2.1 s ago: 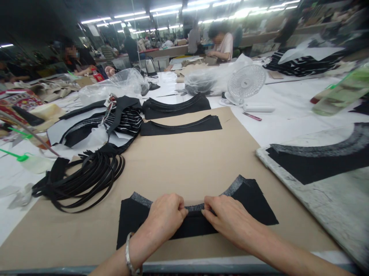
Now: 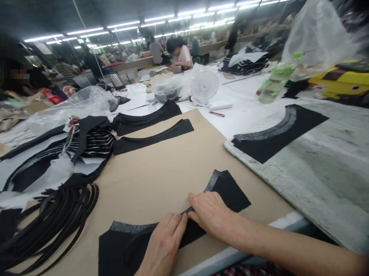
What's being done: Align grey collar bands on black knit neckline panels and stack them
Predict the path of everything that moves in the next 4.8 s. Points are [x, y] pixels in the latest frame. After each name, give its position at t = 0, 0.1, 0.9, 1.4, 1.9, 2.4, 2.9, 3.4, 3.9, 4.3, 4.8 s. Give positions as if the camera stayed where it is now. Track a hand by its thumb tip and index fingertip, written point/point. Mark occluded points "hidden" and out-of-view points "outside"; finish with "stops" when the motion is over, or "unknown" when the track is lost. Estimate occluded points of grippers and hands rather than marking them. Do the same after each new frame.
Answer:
black neckline panel with grey curved edge: [183, 232] [185, 230] [189, 229] [192, 224] [197, 220] [198, 218] [199, 217] stops
narrow black fabric strip: [182, 219] [183, 218] [186, 217] [189, 215] [193, 212] [194, 210] [195, 209] stops
left hand: [177, 229]/[190, 217] [178, 232]/[189, 218] [178, 233]/[190, 219] [192, 224]/[204, 208] [196, 217]/[205, 201] [198, 213]/[207, 200] [197, 213]/[207, 199] stops
right hand: [193, 210]/[195, 205] [197, 208]/[199, 203] [204, 200]/[208, 199] [211, 193]/[215, 187] [219, 180]/[221, 182] [217, 181]/[222, 182] [220, 178]/[226, 180] [223, 179]/[227, 180] stops

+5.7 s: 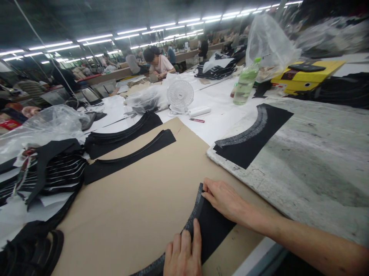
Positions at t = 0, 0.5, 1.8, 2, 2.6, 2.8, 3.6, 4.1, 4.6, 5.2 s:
black neckline panel with grey curved edge: [184, 250] outside outside outside outside outside outside outside outside [168, 275]
narrow black fabric strip: [179, 240] [162, 266] outside outside [174, 253] [202, 219] outside outside outside [162, 265]
left hand: [186, 243]/[195, 221] [189, 255]/[190, 230] outside outside outside outside outside outside outside outside
right hand: [206, 194]/[208, 194] [205, 203]/[198, 203] outside outside [177, 245]/[178, 245] [204, 214]/[203, 208] [191, 258]/[179, 264] [197, 247]/[183, 250] [184, 258]/[167, 261] [193, 221]/[182, 215]

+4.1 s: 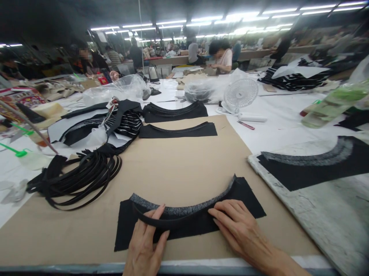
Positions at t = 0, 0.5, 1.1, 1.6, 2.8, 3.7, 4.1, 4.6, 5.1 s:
black neckline panel with grey curved edge: [187, 226] [187, 225] [192, 220] [198, 229] [198, 232] [199, 230] stops
narrow black fabric strip: [184, 220] [183, 214] [189, 212] [194, 219] [194, 222] [194, 221] stops
left hand: [162, 229]/[162, 207] [162, 212]/[165, 209] [173, 212]/[167, 213] [173, 211]/[168, 215] [173, 214]/[168, 220] [164, 206]/[158, 211] [152, 201]/[142, 208] [152, 199]/[143, 204] [151, 198]/[142, 204]
right hand: [220, 219]/[208, 214] [208, 218]/[194, 212] [221, 201]/[212, 192] [222, 207]/[216, 206] [213, 228]/[199, 226] [204, 231]/[192, 223] [207, 231]/[190, 224] [205, 230]/[190, 223] [177, 234]/[167, 223]

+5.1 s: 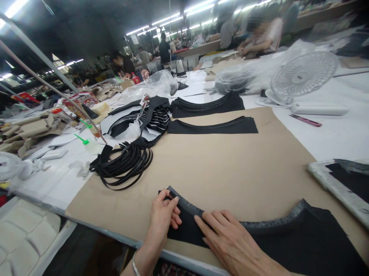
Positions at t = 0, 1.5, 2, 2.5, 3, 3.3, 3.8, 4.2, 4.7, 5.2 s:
black neckline panel with grey curved edge: [238, 243] [235, 239] [235, 238] [234, 239] [224, 237] stops
narrow black fabric strip: [231, 228] [230, 225] [230, 225] [230, 225] [223, 223] stops
left hand: [181, 195]/[172, 198] [174, 190]/[169, 195] [171, 191]/[168, 195] [172, 211]/[181, 199] [164, 198]/[171, 192] [170, 195]/[179, 191] [173, 196]/[177, 199] [170, 196]/[178, 199] [162, 192]/[172, 197] [159, 204]/[171, 201]
right hand: [207, 237]/[197, 223] [208, 228]/[197, 217] [206, 226]/[197, 217] [208, 229]/[196, 217] [198, 219]/[189, 209] [183, 208]/[182, 199] [184, 204]/[180, 202] [187, 208]/[180, 208] [186, 211]/[179, 208] [180, 205]/[174, 200]

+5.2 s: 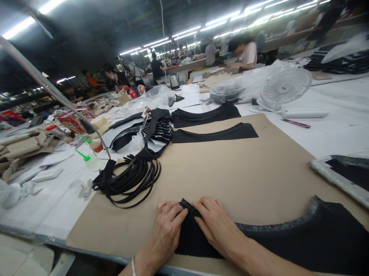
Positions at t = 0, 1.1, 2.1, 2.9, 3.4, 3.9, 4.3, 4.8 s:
black neckline panel with grey curved edge: [254, 246] [262, 260] [182, 235] [265, 269] [265, 266] [270, 272] [269, 275] [268, 275]
narrow black fabric strip: [250, 232] [257, 244] hidden [260, 250] [259, 247] [263, 252] [263, 257] [263, 259]
left hand: [179, 218]/[191, 213] [187, 225]/[181, 228] [183, 234]/[183, 234] [183, 231]/[178, 241] [188, 236]/[184, 247] [186, 237]/[181, 242] [185, 237]/[181, 241] [184, 239]/[181, 239]
right hand: [200, 217]/[193, 212] [191, 220]/[191, 222] [197, 220]/[194, 232] [192, 226]/[192, 239] [183, 222]/[196, 232] [187, 230]/[198, 245] [193, 233]/[190, 245] [192, 230]/[190, 245]

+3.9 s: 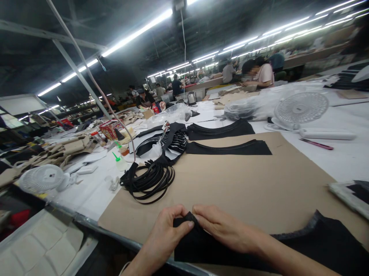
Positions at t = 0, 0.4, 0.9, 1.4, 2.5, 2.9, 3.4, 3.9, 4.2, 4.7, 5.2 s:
black neckline panel with grey curved edge: [258, 256] [258, 259] [258, 261] [259, 258] [262, 257] [245, 250] [242, 251] [241, 252] [243, 254] [245, 256] [246, 255]
narrow black fabric strip: [255, 242] [254, 246] [255, 249] [255, 246] [258, 242] [240, 235] [239, 237] [238, 239] [239, 239] [241, 241] [242, 238]
left hand: [194, 223]/[190, 228] [193, 222]/[190, 227] [193, 222]/[190, 225] [192, 223]/[189, 228] [196, 225]/[198, 236] [178, 209]/[178, 205] [181, 220]/[181, 210] [186, 226]/[183, 218] [189, 227]/[187, 227] [189, 226]/[186, 230] [191, 225]/[186, 232]
right hand: [195, 216]/[203, 229] [200, 220]/[197, 230] [199, 220]/[197, 232] [198, 220]/[193, 230] [200, 232]/[192, 231] [223, 217]/[219, 216] [195, 228]/[188, 211] [196, 233]/[188, 220] [196, 232]/[192, 227] [195, 227]/[190, 228] [197, 223]/[193, 230]

